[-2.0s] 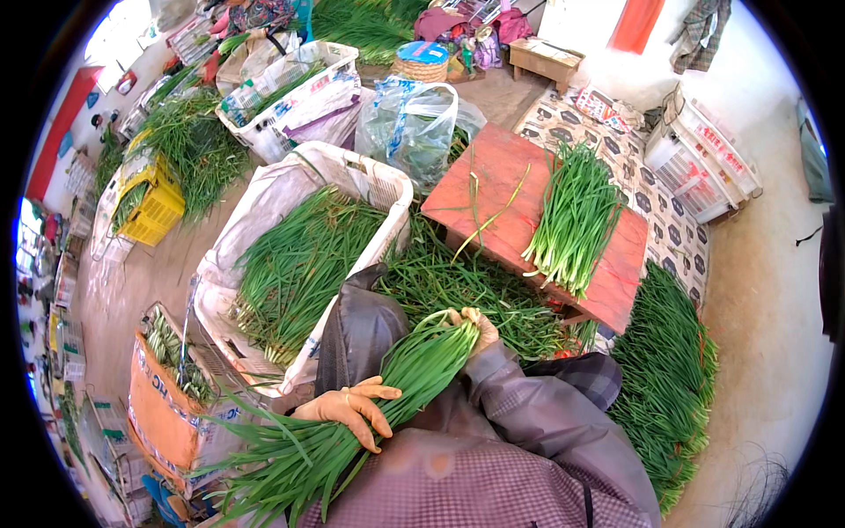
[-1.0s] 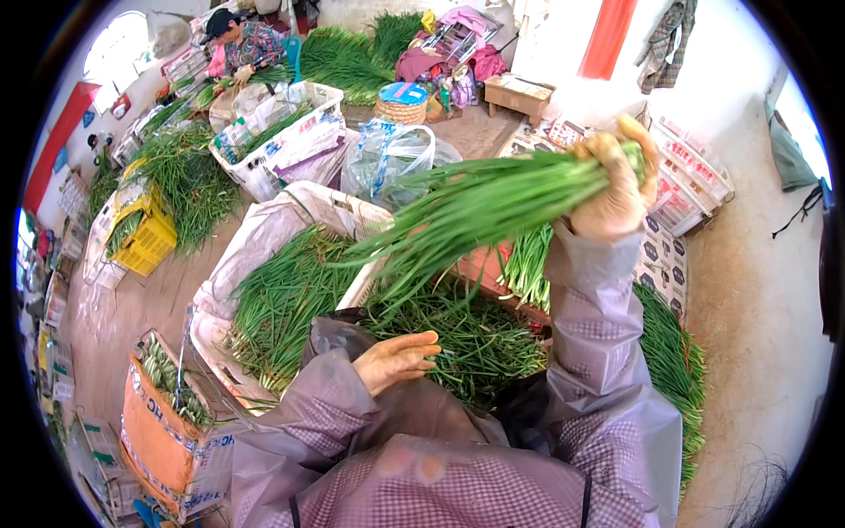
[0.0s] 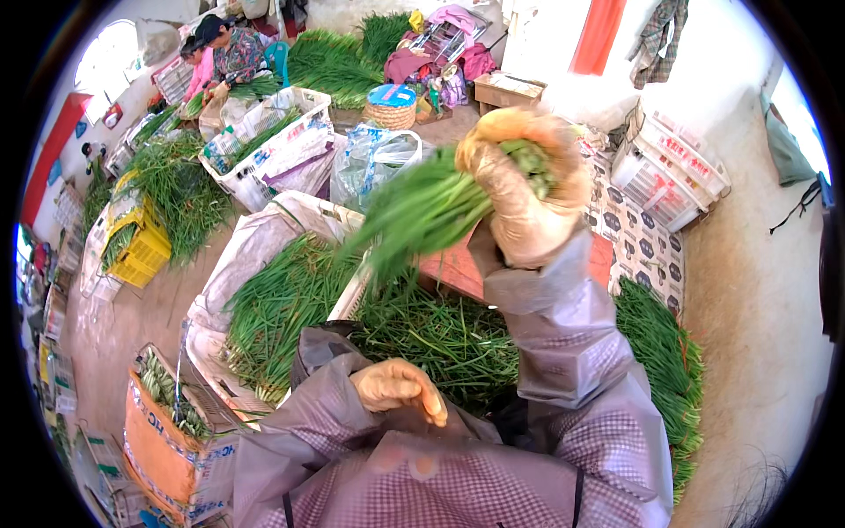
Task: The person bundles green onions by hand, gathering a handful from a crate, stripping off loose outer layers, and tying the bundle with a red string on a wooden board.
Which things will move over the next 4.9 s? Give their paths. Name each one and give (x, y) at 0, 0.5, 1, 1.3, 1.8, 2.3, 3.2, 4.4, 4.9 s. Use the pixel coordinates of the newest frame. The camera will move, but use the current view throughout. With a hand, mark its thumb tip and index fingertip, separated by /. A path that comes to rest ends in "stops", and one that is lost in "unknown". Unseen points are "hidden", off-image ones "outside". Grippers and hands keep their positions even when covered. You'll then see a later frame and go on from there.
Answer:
bunch of green onions: (436, 205) (451, 241) (453, 258) (455, 258) (453, 258) (450, 258) (439, 259) (442, 260) (435, 222)
left hand: (412, 386)/(431, 405) (407, 295)/(435, 292) (422, 301)/(453, 311) (430, 305)/(456, 312) (440, 326)/(452, 326) (440, 326)/(453, 325) (446, 330)/(454, 323) (454, 332)/(456, 326) (456, 306)/(453, 295)
right hand: (470, 163)/(482, 142) (417, 331)/(410, 318) (503, 285)/(507, 268) (550, 281)/(557, 279) (461, 318)/(469, 290) (459, 295)/(459, 292) (482, 251)/(479, 247) (472, 243)/(468, 243) (468, 355)/(461, 345)

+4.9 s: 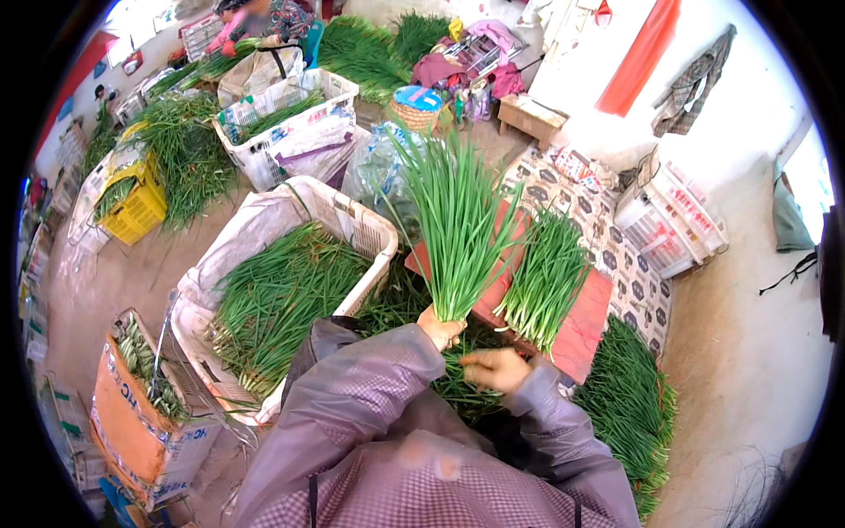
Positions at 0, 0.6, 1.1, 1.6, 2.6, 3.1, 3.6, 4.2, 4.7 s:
bunch of green onions: (456, 238) (452, 228) (431, 235) (429, 245) (425, 223) (425, 230) (416, 253) stops
left hand: (464, 323)/(462, 312) (457, 346)/(457, 337) (447, 353)/(450, 339) (428, 346)/(429, 336) (444, 332)/(442, 324) (439, 334)/(438, 325) (434, 334)/(436, 322) (437, 344)/(438, 336) (435, 338)/(441, 325)
right hand: (472, 373)/(464, 362) (507, 211)/(514, 204) (449, 269)/(468, 213) (651, 170)/(644, 162) (408, 266)/(418, 273) (441, 244)/(438, 247) (595, 416)/(574, 409) (440, 291)/(445, 269) (453, 282)/(453, 279)

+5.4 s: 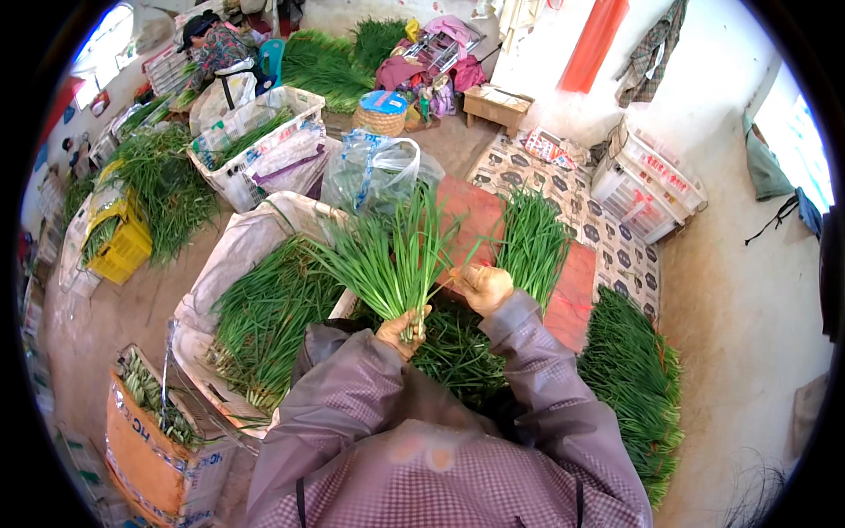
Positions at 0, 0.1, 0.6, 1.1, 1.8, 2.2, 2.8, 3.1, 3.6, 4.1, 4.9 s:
left hand: (408, 311)/(424, 309) (409, 311)/(423, 309) (406, 315)/(419, 313) (418, 322)/(425, 320) (409, 317)/(420, 314) (413, 313)/(418, 309) (423, 325)/(426, 307) (429, 332)/(427, 314) (429, 334)/(430, 312) stops
right hand: (456, 279)/(458, 275) (454, 278)/(457, 276) (449, 284)/(449, 281) (443, 281)/(445, 280) (440, 311)/(433, 317) (466, 376)/(458, 370) (429, 374)/(425, 373) (420, 269)/(417, 240) (471, 213)/(465, 218) (463, 227)/(464, 226) (454, 243)/(455, 233)

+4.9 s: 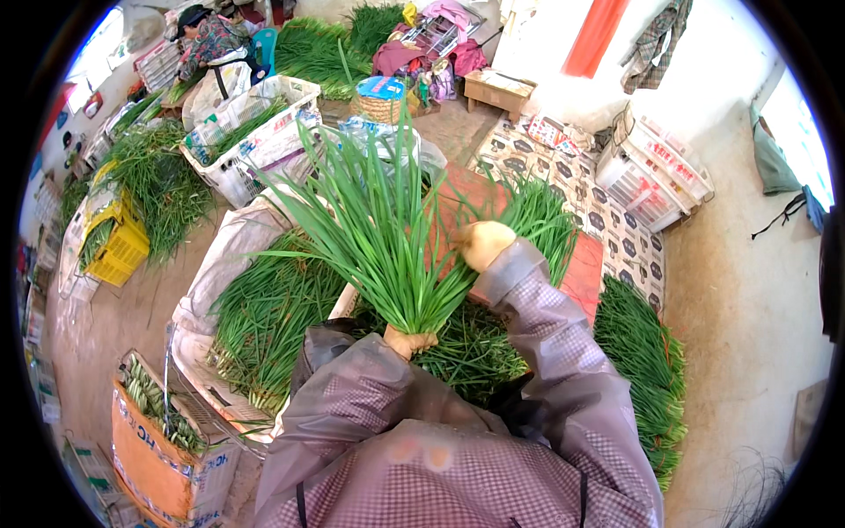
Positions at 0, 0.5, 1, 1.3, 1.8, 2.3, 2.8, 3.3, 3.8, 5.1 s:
left hand: (433, 339)/(431, 314) (431, 340)/(429, 320) (431, 341)/(427, 312) (429, 341)/(428, 316) (423, 330)/(427, 309) (410, 329)/(422, 310) (425, 340)/(428, 317) (423, 341)/(426, 317) (429, 343)/(434, 322) (432, 339)/(434, 317)
right hand: (458, 239)/(459, 227) (423, 273)/(431, 227) (417, 280)/(418, 251) (431, 257)/(429, 250) (629, 218)/(614, 210) (440, 338)/(443, 300) (420, 260)/(428, 250) (443, 225)/(438, 192) (459, 189)/(453, 189) (439, 238)/(442, 234)

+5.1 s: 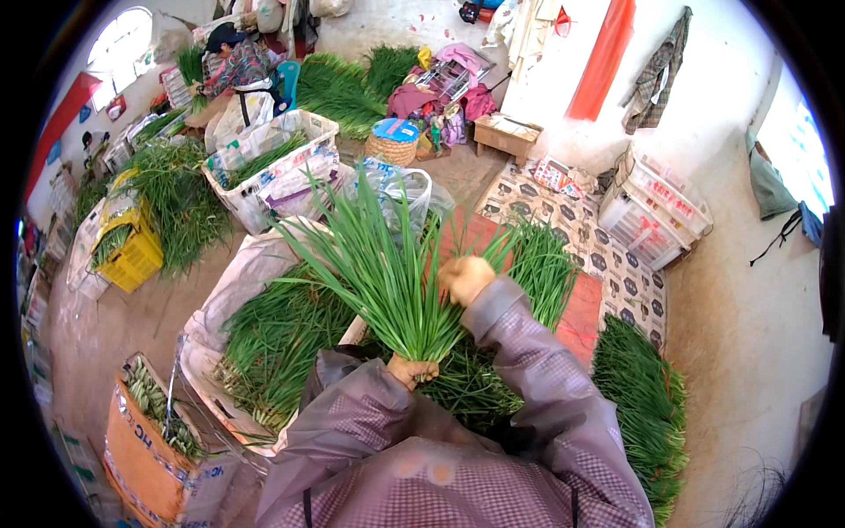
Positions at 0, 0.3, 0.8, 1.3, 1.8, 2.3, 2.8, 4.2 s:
bunch of green onions: (400, 285) (403, 287) (454, 215) (518, 275) (514, 263) (459, 252) (424, 295) (433, 300)
left hand: (434, 368)/(438, 348) (428, 363)/(434, 342) (433, 310)/(434, 284) (445, 320)/(462, 282) (465, 344)/(434, 286) (451, 355)/(451, 335) (440, 362)/(436, 349) (449, 360)/(450, 364)
right hand: (444, 273)/(447, 270) (495, 292)/(484, 304) (436, 318)/(429, 281) (515, 282)/(485, 260) (508, 289)/(486, 254) (481, 281)/(440, 277) (443, 299)/(445, 280) (461, 289)/(461, 287)

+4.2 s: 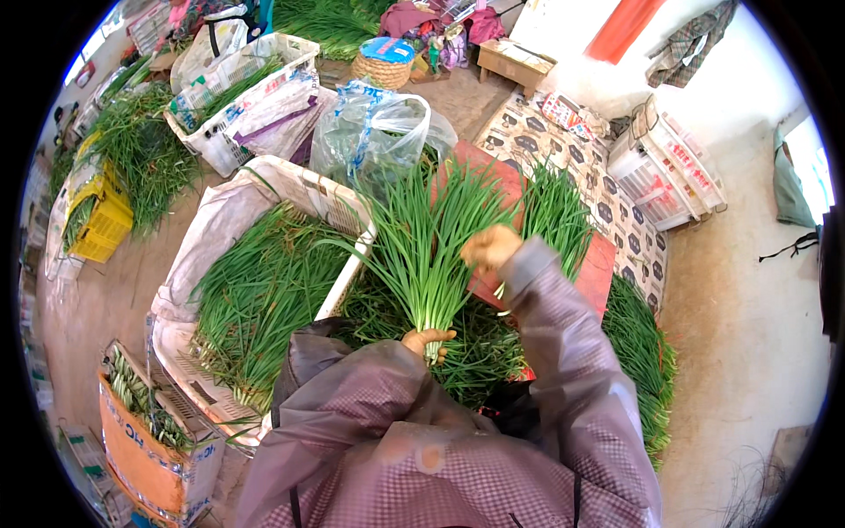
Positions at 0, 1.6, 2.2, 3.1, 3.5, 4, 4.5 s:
bunch of green onions: (429, 257) (430, 262) (435, 263) (429, 231) (426, 247) stops
left hand: (447, 332)/(447, 332) (450, 345)/(448, 337) (456, 344)/(452, 340) (432, 334)/(430, 313) (416, 332)/(419, 307) (396, 320)/(409, 308) (423, 359)/(420, 336)
right hand: (466, 251)/(465, 245) (438, 239)/(441, 236) (467, 154)/(469, 141) (591, 182)/(587, 178) (535, 341)/(519, 273) (521, 172)/(518, 144) (615, 472)/(551, 450)

